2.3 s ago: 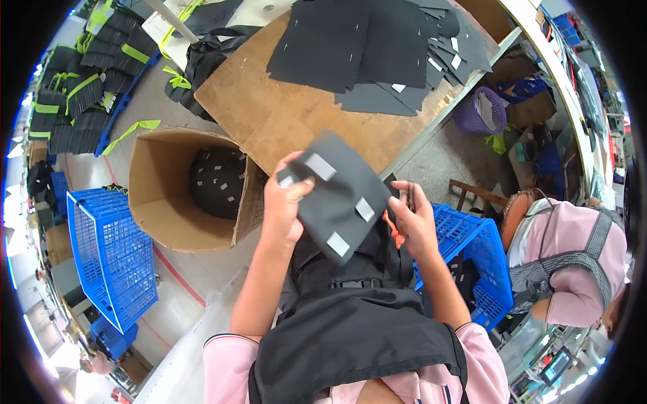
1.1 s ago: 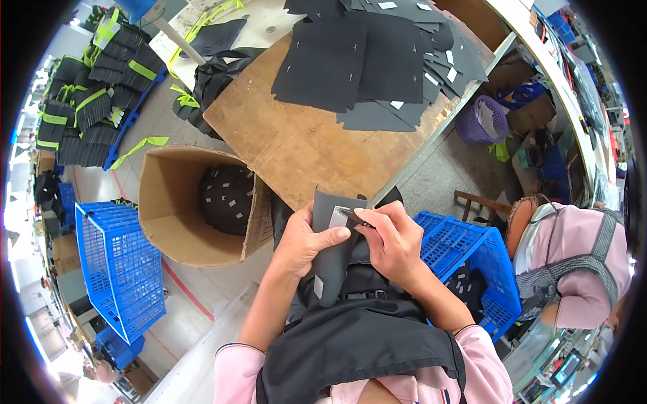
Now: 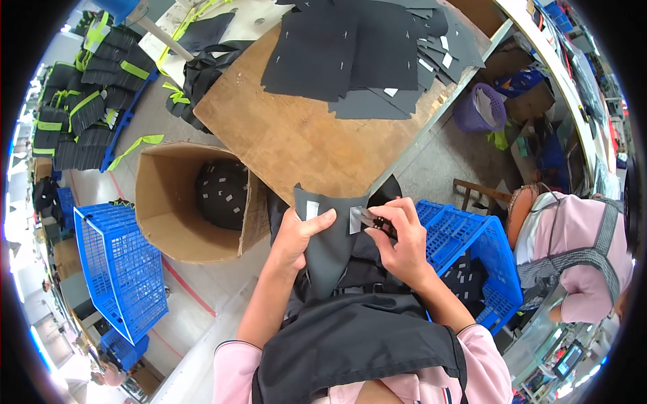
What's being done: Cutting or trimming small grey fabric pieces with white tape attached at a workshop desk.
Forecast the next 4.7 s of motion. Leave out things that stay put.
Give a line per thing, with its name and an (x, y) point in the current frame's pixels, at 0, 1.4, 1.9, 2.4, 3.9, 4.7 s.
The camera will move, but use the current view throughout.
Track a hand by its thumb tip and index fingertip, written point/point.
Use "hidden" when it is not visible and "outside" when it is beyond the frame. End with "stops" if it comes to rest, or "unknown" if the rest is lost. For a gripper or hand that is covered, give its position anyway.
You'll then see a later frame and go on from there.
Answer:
thread snips with orange tie: (376, 221) (375, 197) (355, 89) (384, 97) (370, 194) (366, 197)
grey fabric piece with white tabs: (330, 237) (301, 229) (251, 127) (253, 105) (241, 104) (241, 104)
grey fabric piece with white tabs: (309, 55) (309, 55) (309, 55) (343, 86) (327, 212) (319, 222)
left hand: (333, 214)/(333, 204) (285, 209)/(280, 193) (223, 108)/(220, 104) (238, 96)/(202, 84) (331, 201)/(334, 192) (340, 197)/(336, 188)
right hand: (370, 227)/(378, 206) (373, 207)/(371, 192) (347, 95)/(359, 77) (369, 98)/(381, 78) (363, 199)/(365, 183) (366, 201)/(368, 180)

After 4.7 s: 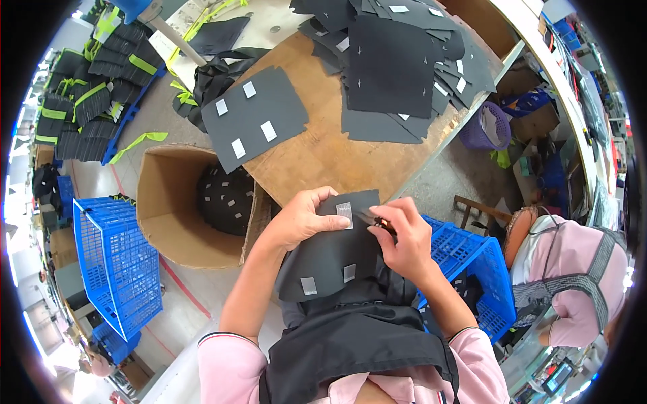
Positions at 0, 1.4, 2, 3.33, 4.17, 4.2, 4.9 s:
thread snips with orange tie: (376, 221) (384, 220) (390, 196) (391, 227) (373, 225) (373, 223) (432, 98)
grey fabric piece with white tabs: (330, 245) (330, 253) (335, 212) (353, 242) (353, 238) (354, 236) (267, 123)
left hand: (352, 222)/(346, 210) (356, 233)/(350, 219) (310, 197)/(254, 156) (351, 214)/(346, 210) (348, 209)/(340, 199) (347, 207)/(339, 198) (287, 127)/(253, 88)
right hand: (375, 225)/(380, 205) (381, 224)/(386, 212) (372, 200)/(370, 197) (376, 228)/(385, 211) (377, 230)/(380, 219) (376, 230)/(379, 219) (423, 97)/(433, 101)

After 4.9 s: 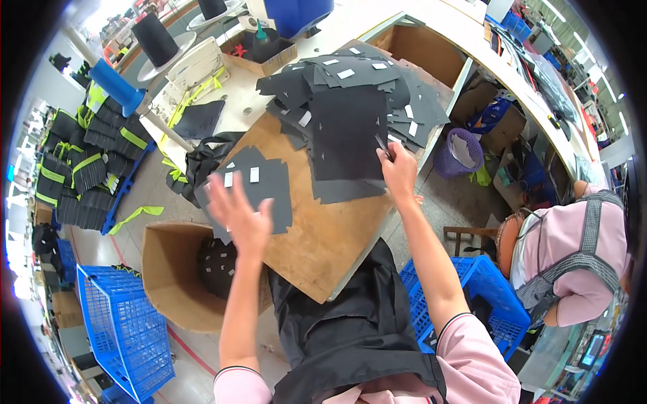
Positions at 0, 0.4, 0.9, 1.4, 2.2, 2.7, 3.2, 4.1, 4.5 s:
thread snips with orange tie: (386, 149) (386, 243) (350, 273) (348, 278) (348, 276) (350, 277) (349, 278) (358, 276) (357, 274)
grey fabric piece with white tabs: (349, 133) (345, 234) (325, 288) (316, 297) (317, 302) (318, 300) (317, 302) (332, 302) (330, 302)
left hand: (267, 201)/(234, 173) (338, 240)/(340, 235) (317, 255)/(322, 272) (323, 261)/(321, 276) (327, 264)/(323, 280) (326, 264)/(328, 278) (328, 266)/(329, 280) (336, 275)/(337, 271) (335, 277)/(337, 274)
right hand: (378, 150)/(388, 151) (368, 241)/(366, 232) (352, 280)/(351, 265) (354, 283)/(352, 270) (355, 283)/(353, 273) (357, 284)/(356, 272) (359, 287)/(355, 275) (367, 279)/(365, 265) (363, 281)/(358, 269)

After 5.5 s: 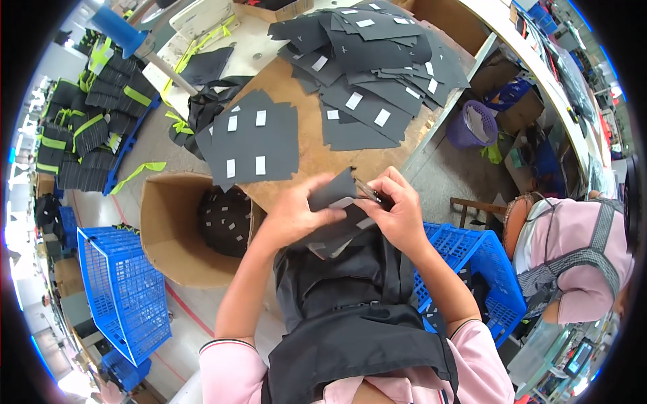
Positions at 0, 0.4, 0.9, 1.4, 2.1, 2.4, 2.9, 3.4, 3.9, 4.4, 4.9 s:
thread snips with orange tie: (372, 193) (363, 213) (366, 220) (372, 222) (367, 221) (369, 224) (374, 226) (397, 215) (374, 209) (374, 227) (371, 227)
grey fabric piece with white tabs: (337, 212) (337, 244) (338, 248) (340, 247) (339, 256) (344, 258) (341, 256) (341, 250) (337, 243) (336, 248) (333, 247)
left hand: (345, 216)/(334, 181) (347, 225)/(345, 208) (347, 232)/(347, 216) (350, 231)/(348, 214) (351, 242)/(353, 222) (352, 242)/(356, 224) (352, 238)/(353, 220) (351, 235)/(350, 222) (343, 217)/(339, 209) (333, 222)/(330, 210) (335, 222)/(330, 210)
right hand: (360, 204)/(366, 184) (366, 218)/(366, 201) (370, 226)/(370, 210) (371, 230)/(375, 212) (387, 226)/(381, 215) (378, 230)/(369, 218) (371, 234)/(374, 215) (388, 221)/(392, 198) (361, 224)/(367, 211) (373, 235)/(377, 219) (376, 236)/(376, 223)

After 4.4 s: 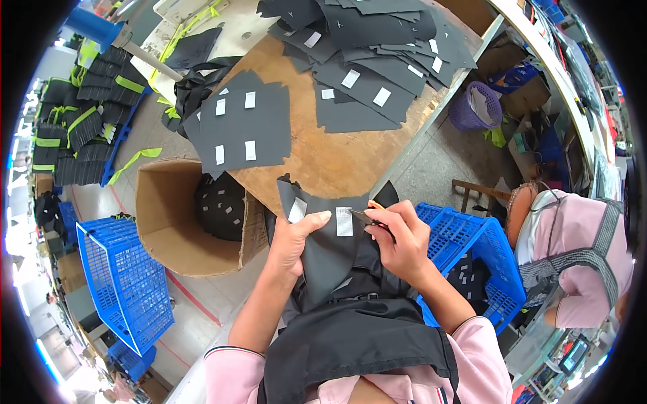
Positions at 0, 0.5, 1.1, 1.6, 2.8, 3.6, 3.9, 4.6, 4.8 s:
thread snips with orange tie: (370, 220) (366, 220) (381, 116) (355, 202) (363, 223) (381, 208) (384, 200) (341, 232) (363, 215)
grey fabric piece with white tabs: (329, 242) (326, 242) (245, 128) stops
grey fabric piece with white tabs: (366, 87) (366, 87) (362, 85) (343, 148) (313, 250) (314, 250) (314, 250) (307, 247) (312, 241)
left hand: (325, 214)/(322, 200) (327, 214)/(322, 200) (236, 127)/(185, 119) (338, 160)/(331, 145) (339, 244)/(340, 218) (322, 260)/(321, 236) (318, 260)/(314, 236) (320, 244)/(312, 229) (323, 240)/(314, 223)
right hand: (369, 228)/(373, 212) (372, 229)/(372, 216) (383, 120)/(389, 100) (345, 206)/(346, 196) (365, 228)/(366, 210) (361, 219)/(377, 210) (362, 205)/(374, 201) (344, 236)/(344, 222) (361, 225)/(365, 210)

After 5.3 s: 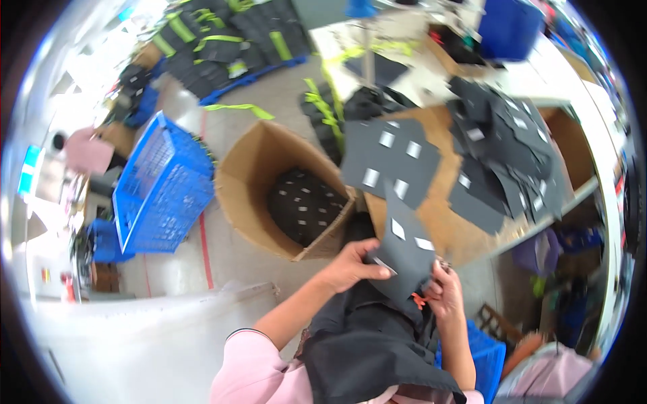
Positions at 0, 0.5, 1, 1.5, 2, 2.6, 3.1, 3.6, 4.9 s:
thread snips with orange tie: (437, 273) (450, 262) (444, 276) (443, 282) (446, 288) (454, 284) (455, 277) (440, 284) (450, 286)
grey fabric piece with white tabs: (402, 250) (398, 276) (410, 281) (412, 282) (413, 286) (411, 286) (413, 291) (415, 292) (418, 299)
left hand: (389, 274)/(393, 254) (416, 256)/(429, 225) (427, 267)/(428, 257) (429, 269)/(428, 256) (427, 271)/(427, 263) (423, 274)/(426, 268) (428, 263)/(423, 259) (428, 266)/(426, 255) (430, 275)/(432, 257)
right hand: (438, 260)/(431, 258) (434, 266)/(441, 266) (440, 283)/(452, 267) (439, 287)/(450, 274) (441, 287)/(453, 275) (447, 287)/(460, 273) (436, 280)/(443, 273) (435, 293)/(447, 281) (442, 294)/(452, 281)

